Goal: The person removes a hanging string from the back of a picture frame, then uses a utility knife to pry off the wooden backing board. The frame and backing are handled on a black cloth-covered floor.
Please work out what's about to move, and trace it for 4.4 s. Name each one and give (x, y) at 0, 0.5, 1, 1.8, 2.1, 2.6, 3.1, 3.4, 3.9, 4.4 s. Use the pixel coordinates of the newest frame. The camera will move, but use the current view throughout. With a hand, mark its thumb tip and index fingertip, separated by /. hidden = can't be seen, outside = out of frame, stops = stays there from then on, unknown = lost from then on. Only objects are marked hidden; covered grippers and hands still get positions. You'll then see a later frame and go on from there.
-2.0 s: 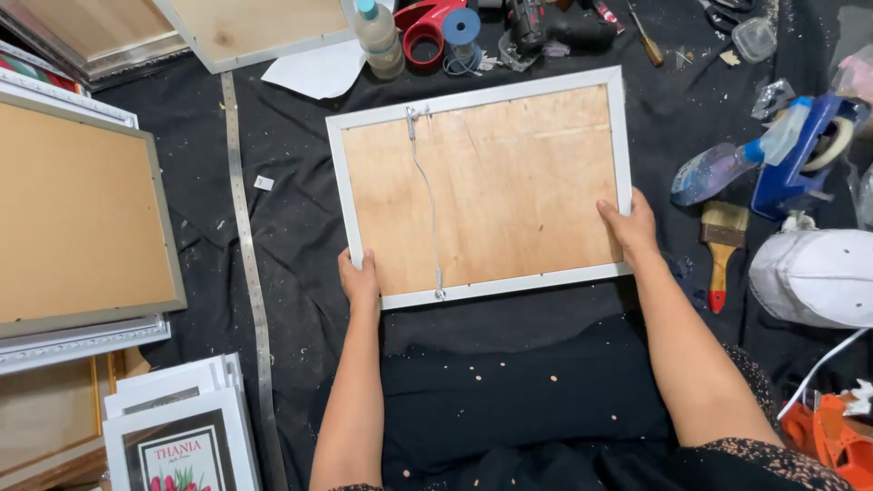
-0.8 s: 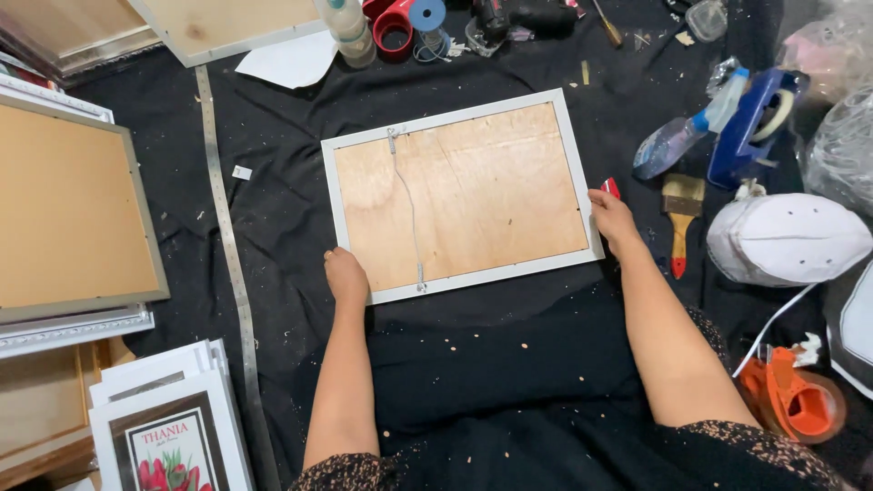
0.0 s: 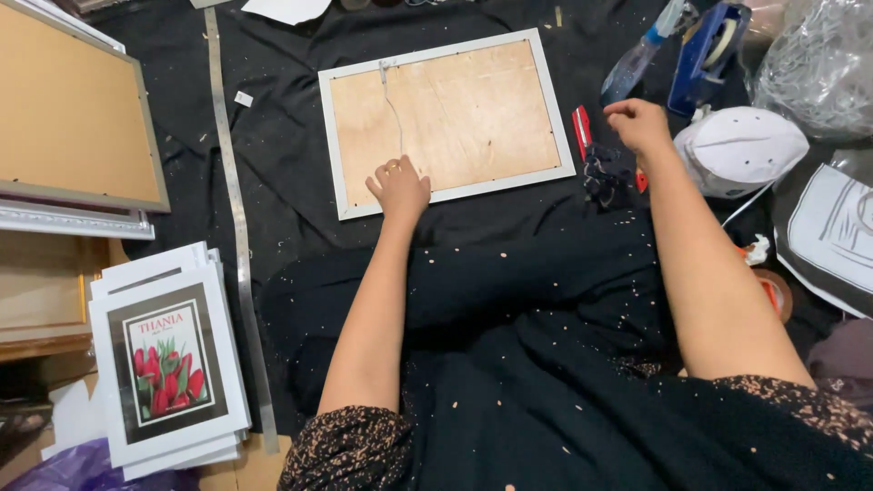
red utility knife: (582, 132) (587, 133) (627, 94) (495, 176) (486, 153) (540, 135) (531, 138) (526, 132) (545, 153) (580, 122)
left hand: (426, 179)/(402, 160) (444, 194)/(436, 177) (463, 202)/(471, 166) (477, 166)/(474, 169) (450, 142)/(451, 150) (477, 176)/(451, 144) stops
right hand: (610, 118)/(604, 108) (597, 133)/(597, 130) (610, 93)/(625, 92) (510, 149)/(543, 113) (480, 165)/(482, 139) (528, 138)/(546, 129) (516, 131)/(547, 123) (509, 120)/(543, 121) (546, 134)/(545, 140) (583, 115)/(573, 128)

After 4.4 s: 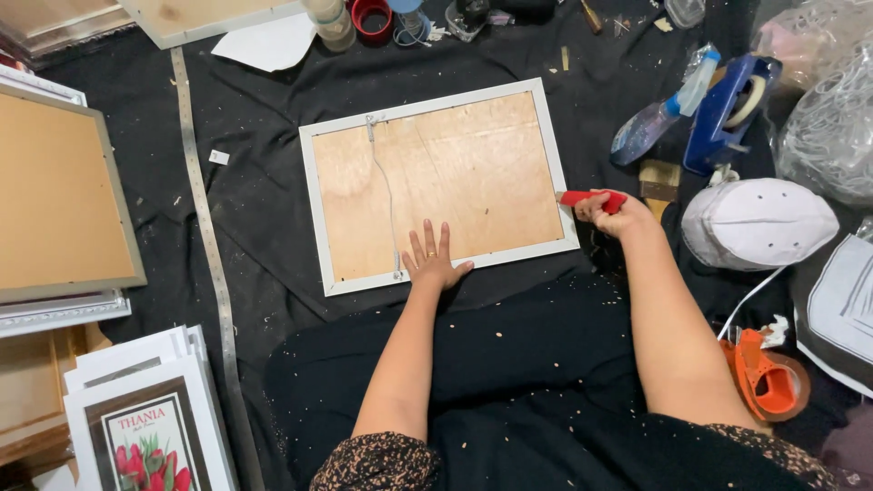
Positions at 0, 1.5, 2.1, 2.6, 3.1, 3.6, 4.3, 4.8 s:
left hand: (473, 262)/(444, 226) (480, 264)/(472, 238) (492, 268)/(488, 250) (495, 269)/(490, 248) (499, 272)/(487, 224) (499, 271)/(479, 222) (401, 259)/(398, 265) (413, 254)/(408, 250)
right hand: (593, 192)/(581, 202) (606, 201)/(604, 197) (565, 215)/(556, 207) (572, 214)/(559, 206) (563, 210)/(563, 211) (558, 213)/(557, 205) (552, 213)/(557, 203) (430, 275)/(426, 259)

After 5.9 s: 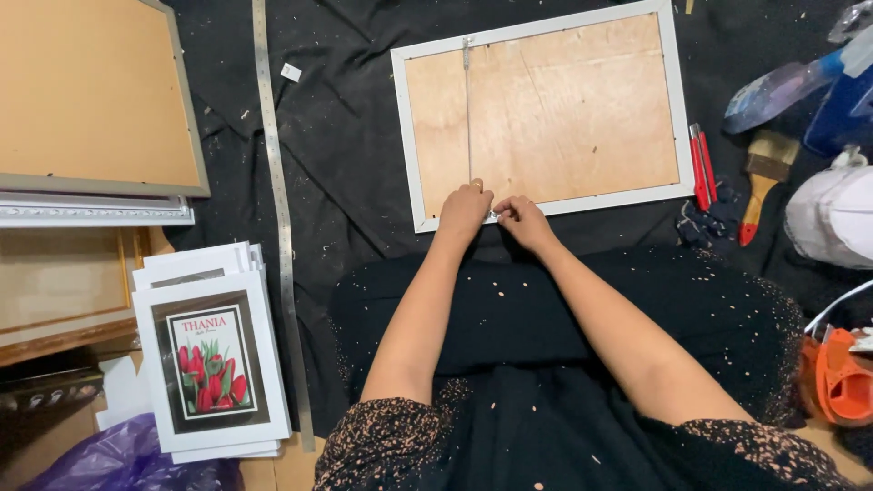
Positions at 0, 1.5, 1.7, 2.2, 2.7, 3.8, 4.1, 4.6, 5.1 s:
right hand: (499, 218)/(496, 210) (485, 200)/(488, 202) (501, 195)/(497, 204) (482, 215)/(484, 199) (468, 224)/(477, 223) (488, 202)/(490, 195) (488, 207)/(494, 207) (489, 201)/(493, 199) (485, 207)/(491, 207)

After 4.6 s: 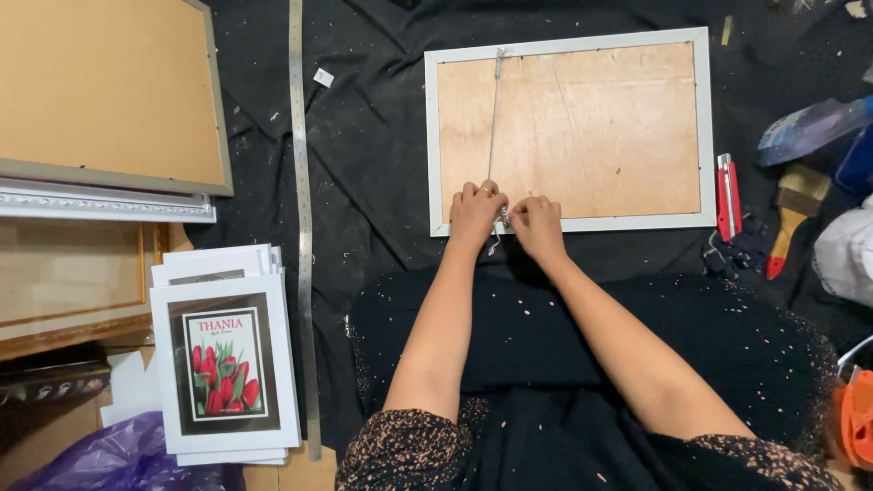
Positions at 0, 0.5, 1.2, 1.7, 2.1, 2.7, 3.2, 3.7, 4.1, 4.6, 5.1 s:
right hand: (511, 215)/(515, 213) (506, 220)/(513, 221) (503, 220)/(507, 214) (503, 232)/(511, 234) (484, 242)/(501, 228) (505, 215)/(510, 215) (480, 250)/(491, 255) (499, 216)/(504, 213) (500, 223)/(505, 229) (511, 216)/(513, 222) (491, 239)/(502, 238)

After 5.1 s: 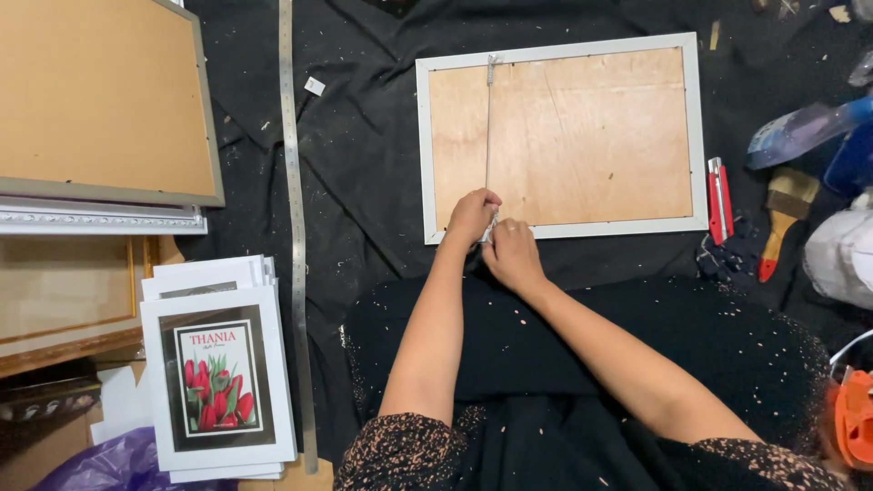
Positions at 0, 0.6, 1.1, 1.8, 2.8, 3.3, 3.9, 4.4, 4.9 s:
left hand: (496, 207)/(498, 203) (492, 204)/(496, 199) (495, 205)/(498, 199) (493, 203)/(500, 197) (491, 214)/(504, 184) (487, 202)/(486, 198) (501, 204)/(499, 202) (498, 202)/(496, 199) (504, 203)/(503, 203)
right hand: (486, 244)/(497, 242) (516, 213)/(513, 205) (476, 255)/(486, 250) (496, 214)/(502, 214) (491, 214)/(501, 198) (499, 212)/(501, 211) (470, 263)/(480, 256) (503, 216)/(504, 220) (504, 215)/(509, 222)

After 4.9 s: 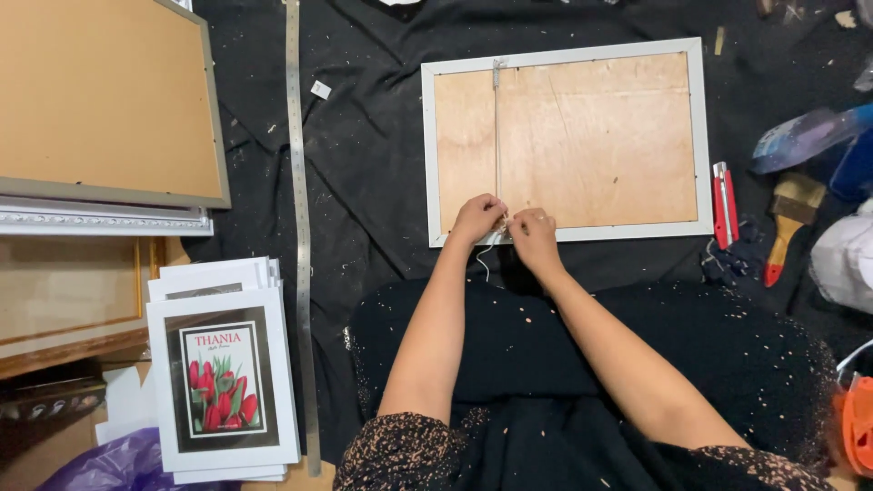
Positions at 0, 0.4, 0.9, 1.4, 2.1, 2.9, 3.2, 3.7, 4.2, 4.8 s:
grey-white hanging string: (496, 153) (495, 164) (491, 190) (475, 208) (486, 229) (476, 189) (485, 189) (488, 189) stops
left hand: (508, 208)/(507, 208) (505, 208)/(511, 212) (515, 240)/(514, 240) (473, 126)/(467, 116) (477, 101)/(471, 104) (471, 116)/(473, 108) (482, 117)/(484, 108) (490, 116)/(489, 109) (484, 114)/(489, 110) (484, 114)/(481, 101)
right hand: (508, 220)/(513, 227) (462, 282)/(479, 292) (510, 217)/(511, 223) (513, 210)/(519, 207) (493, 137)/(499, 110) (496, 142)/(503, 111) (495, 106)/(494, 107) (498, 100)/(498, 105) (502, 85)/(497, 103) (489, 103)/(490, 106)

